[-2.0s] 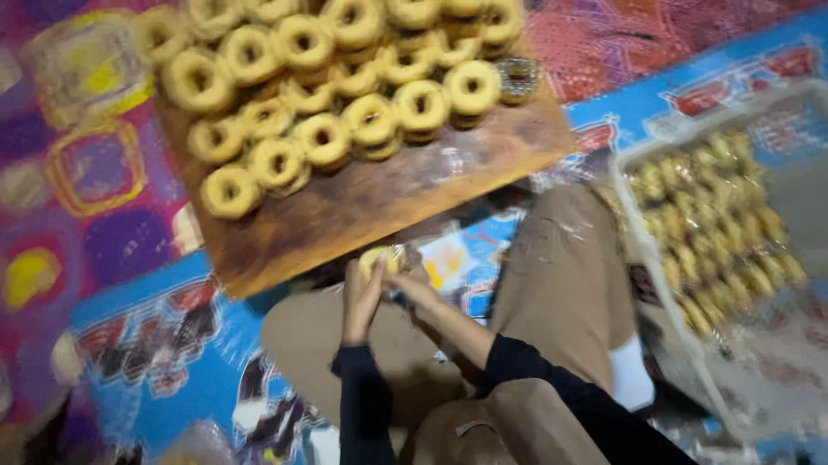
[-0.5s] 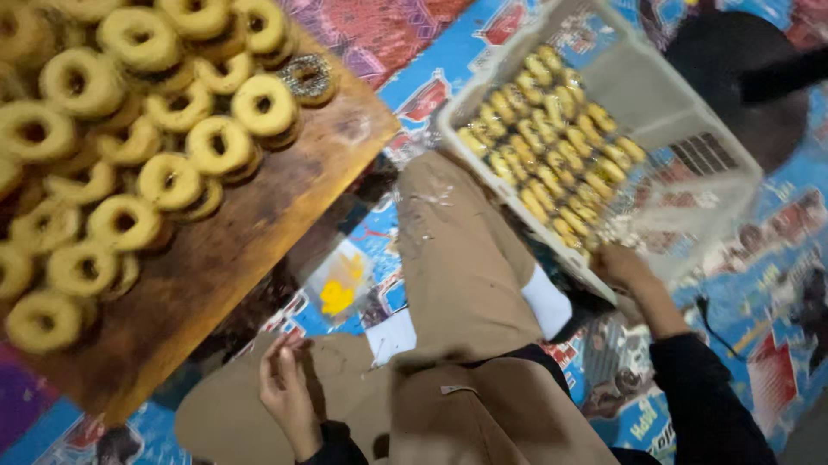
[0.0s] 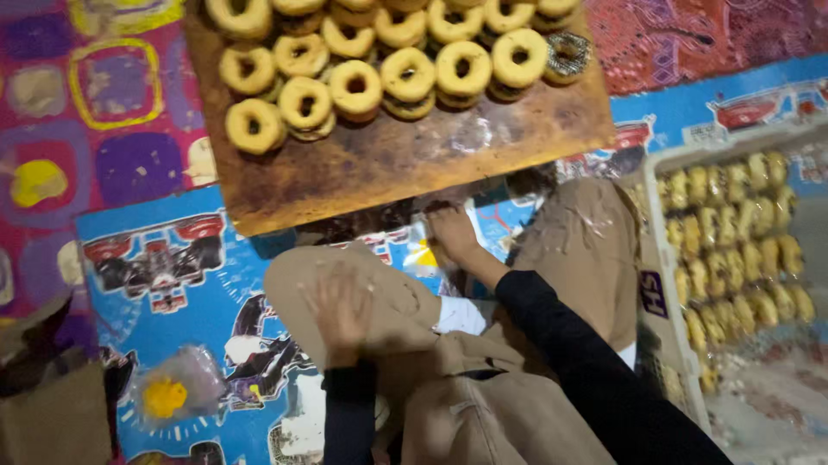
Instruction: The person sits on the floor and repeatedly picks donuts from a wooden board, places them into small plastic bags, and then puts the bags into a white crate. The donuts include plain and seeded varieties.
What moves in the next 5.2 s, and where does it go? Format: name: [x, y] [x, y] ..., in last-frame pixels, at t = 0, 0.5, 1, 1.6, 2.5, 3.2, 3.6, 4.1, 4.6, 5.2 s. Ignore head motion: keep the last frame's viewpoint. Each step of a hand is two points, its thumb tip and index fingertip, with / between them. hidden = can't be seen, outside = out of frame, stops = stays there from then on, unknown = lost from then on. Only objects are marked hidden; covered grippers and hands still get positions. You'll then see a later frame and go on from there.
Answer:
chocolate sprinkle donut: [519, 57] [519, 57] [519, 57] [483, 63] [403, 240] [400, 296] [403, 286] [347, 261] [372, 241] [364, 223]
small clear bag with yellow logo: hidden [399, 259] [478, 211] [304, 234] [337, 267] [393, 319] [401, 299] [346, 264] [372, 242] [364, 225]
left hand: [368, 292]/[353, 270] [406, 266]/[399, 252] [468, 275]/[441, 234] [284, 241]/[296, 224] [357, 249]/[306, 239] [405, 345]/[395, 345] [396, 321]/[389, 315] [317, 239]/[318, 241] [352, 247]/[347, 246] [496, 272]/[499, 245]
right hand: [426, 241]/[428, 219] [416, 232]/[419, 234] [456, 275]/[456, 226] [483, 87]/[465, 35] [396, 247]/[400, 191] [424, 334]/[413, 311] [454, 306]/[440, 293] [372, 234]/[377, 235] [415, 233]/[424, 219] [458, 265]/[444, 241]

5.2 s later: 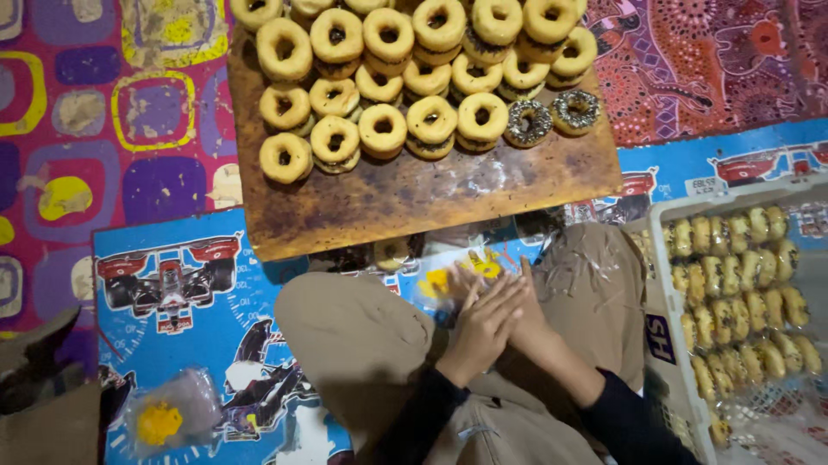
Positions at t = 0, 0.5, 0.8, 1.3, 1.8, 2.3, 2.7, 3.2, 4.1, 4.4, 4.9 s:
chocolate sprinkle donut: [481, 116] [469, 118] [453, 169] [390, 274] [421, 285] [411, 285] [409, 300] [449, 308] [421, 300] [475, 396] [466, 363]
small clear bag with yellow logo: [485, 266] [353, 249] [349, 239] [356, 252] [355, 255] [354, 261] [350, 262] [369, 258] [416, 286] [473, 374] [461, 339]
left hand: [520, 312]/[524, 286] [321, 250]/[328, 236] [320, 243]/[334, 227] [321, 273]/[339, 222] [329, 268]/[325, 232] [337, 268]/[329, 235] [326, 276]/[322, 241] [334, 267]/[344, 229] [384, 289]/[373, 262] [455, 324]/[449, 310] [451, 382]/[443, 385]
right hand: [479, 302]/[468, 276] [467, 138]/[452, 109] [460, 196]/[480, 112] [405, 276]/[440, 220] [435, 279]/[471, 258] [427, 284]/[468, 222] [429, 297]/[463, 248] [467, 304]/[471, 268] [448, 292]/[489, 231] [478, 324]/[465, 246] [483, 365]/[480, 347]

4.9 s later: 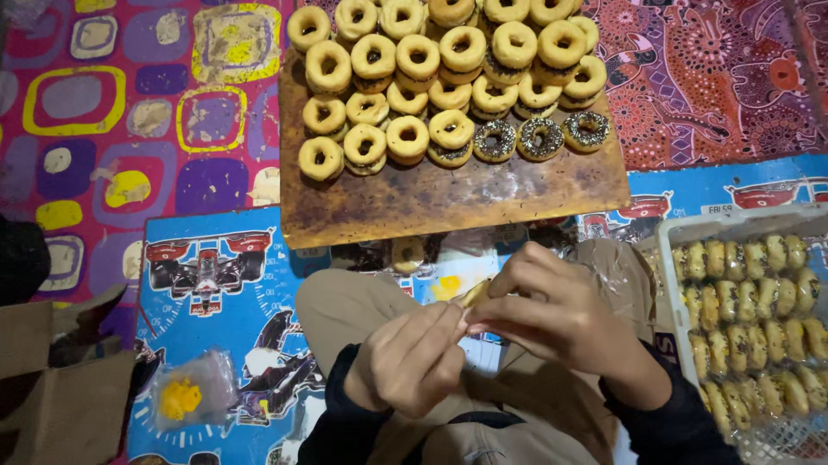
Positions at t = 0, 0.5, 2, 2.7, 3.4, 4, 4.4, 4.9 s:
chocolate sprinkle donut: [476, 294] [424, 313] [411, 252] hidden hidden hidden hidden hidden
chocolate sprinkle donut: [450, 129] [450, 129] [450, 129] [450, 129] [441, 125] [383, 257] [419, 316] [433, 295]
small clear bag with yellow logo: [474, 302] [424, 315] [411, 252] hidden hidden hidden hidden hidden
small clear bag with yellow logo: hidden hidden hidden [476, 247] [343, 257] [368, 255] [410, 320] [430, 303]
left hand: [462, 337]/[455, 334] [406, 275]/[407, 276] [399, 257]/[390, 261] [450, 316]/[432, 274] [318, 264]/[332, 248] [364, 256]/[360, 231] [387, 277]/[411, 264] [432, 328]/[426, 325]
right hand: [492, 332]/[490, 314] [507, 298]/[497, 273] [455, 279]/[464, 271] [455, 316]/[459, 272] [435, 153]/[454, 108] [399, 289]/[403, 219] [438, 312]/[414, 262] [447, 342]/[446, 327]

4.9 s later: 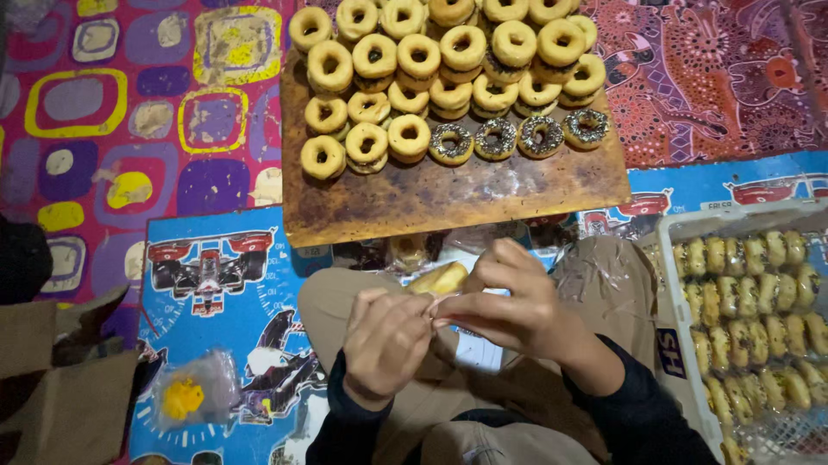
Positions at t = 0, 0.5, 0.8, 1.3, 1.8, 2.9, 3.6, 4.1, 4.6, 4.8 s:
chocolate sprinkle donut: [406, 251] [406, 251] [406, 251] [416, 258] [561, 288] [743, 437] [743, 437] [743, 437] hidden hidden
chocolate sprinkle donut: hidden hidden hidden [417, 257] [553, 305] [722, 446] [760, 426] [760, 426] hidden hidden
chocolate sprinkle donut: [437, 280] [406, 319] [368, 299] [415, 260] [551, 322] [748, 447] [779, 424] [779, 424] hidden hidden
small clear bag with yellow logo: [406, 252] [406, 252] [406, 252] [416, 258] [561, 288] [743, 437] [743, 437] [743, 437] hidden hidden
small clear bag with yellow logo: hidden hidden hidden [417, 257] [553, 305] [722, 446] [760, 426] [760, 426] hidden hidden
small clear bag with yellow logo: [436, 285] [403, 322] [367, 298] [414, 259] [557, 320] [749, 447] [779, 424] [779, 424] hidden hidden
small clear bag with yellow logo: hidden hidden hidden hidden hidden hidden [460, 278] [448, 270] [395, 257] [312, 268]
left hand: [436, 314]/[430, 311] [384, 262]/[384, 265] [357, 313]/[351, 319] [409, 239]/[401, 246] [518, 319]/[516, 295] [425, 284]/[439, 278] [393, 299]/[364, 275] [435, 261]/[429, 250] [357, 252]/[363, 239] [276, 268]/[291, 262]
right hand: [451, 328]/[450, 313] [473, 291]/[459, 262] [396, 300]/[399, 315] [416, 243]/[429, 227] [538, 324]/[540, 279] [733, 423]/[788, 408] [472, 280]/[469, 269] [456, 276]/[458, 275] [410, 326]/[391, 277] [379, 172]/[372, 143]

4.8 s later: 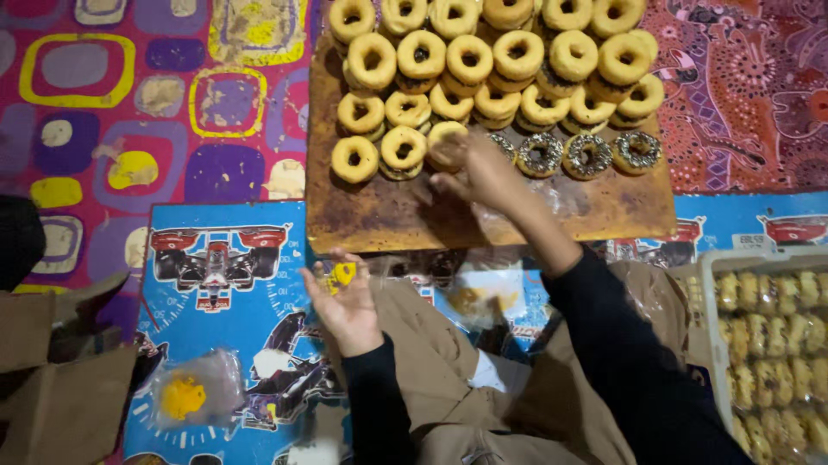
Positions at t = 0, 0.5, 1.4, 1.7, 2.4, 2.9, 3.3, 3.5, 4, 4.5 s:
chocolate sprinkle donut: [446, 141] [456, 250] [527, 340] [552, 323] [408, 286] [429, 263] [427, 262] stops
small clear bag with yellow logo: [340, 274] [365, 245] [534, 344] [559, 336] [409, 287] [430, 263] [428, 262] stops
small clear bag with yellow logo: hidden hidden hidden hidden hidden hidden [500, 286] [500, 297] [493, 288] [324, 269]
left hand: [304, 272]/[319, 266] [333, 241]/[352, 229] [506, 328]/[492, 319] [533, 345]/[516, 331] [383, 287]/[376, 290] [416, 258]/[408, 257] [522, 314]/[525, 305] [500, 311]/[500, 309] [465, 285]/[472, 264] [287, 264]/[304, 252]
right hand: [431, 183]/[427, 150] [468, 279]/[505, 220] [555, 327]/[545, 286] [544, 371]/[539, 355] [430, 275]/[427, 287] [477, 276]/[484, 269] [506, 319]/[495, 305] [545, 335]/[531, 302] [479, 353]/[478, 306] [394, 148]/[384, 131]

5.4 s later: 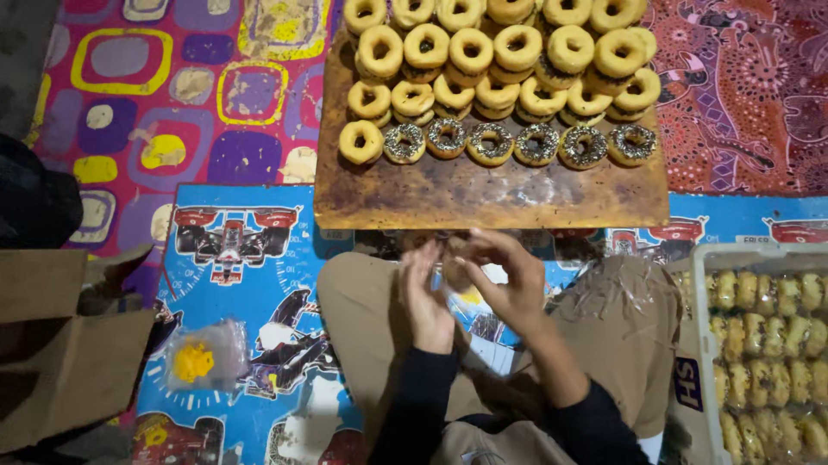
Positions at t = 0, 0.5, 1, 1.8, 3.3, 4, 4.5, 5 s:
chocolate sprinkle donut: [455, 269] [472, 269] [445, 307] [421, 258] [410, 252] hidden hidden hidden
chocolate sprinkle donut: [361, 142] [361, 142] [361, 142] [361, 142] [361, 142] [413, 251] [426, 260] [451, 250]
small clear bag with yellow logo: [437, 269] [471, 274] [445, 315] [420, 259] [410, 252] hidden hidden hidden
small clear bag with yellow logo: hidden hidden hidden [478, 290] [301, 268] [372, 238] [375, 233] [401, 235]
left hand: [411, 257]/[400, 239] [476, 306]/[471, 301] [422, 279]/[426, 278] [408, 250]/[400, 250] [266, 263]/[273, 254] [342, 234]/[353, 210] [369, 241]/[361, 219] [421, 269]/[384, 204]
right hand: [463, 260]/[475, 221] [495, 318]/[489, 297] [582, 288]/[567, 263] [499, 261]/[496, 250] [346, 203]/[361, 198] [425, 275]/[440, 245] [437, 285]/[474, 246] [459, 268]/[512, 216]

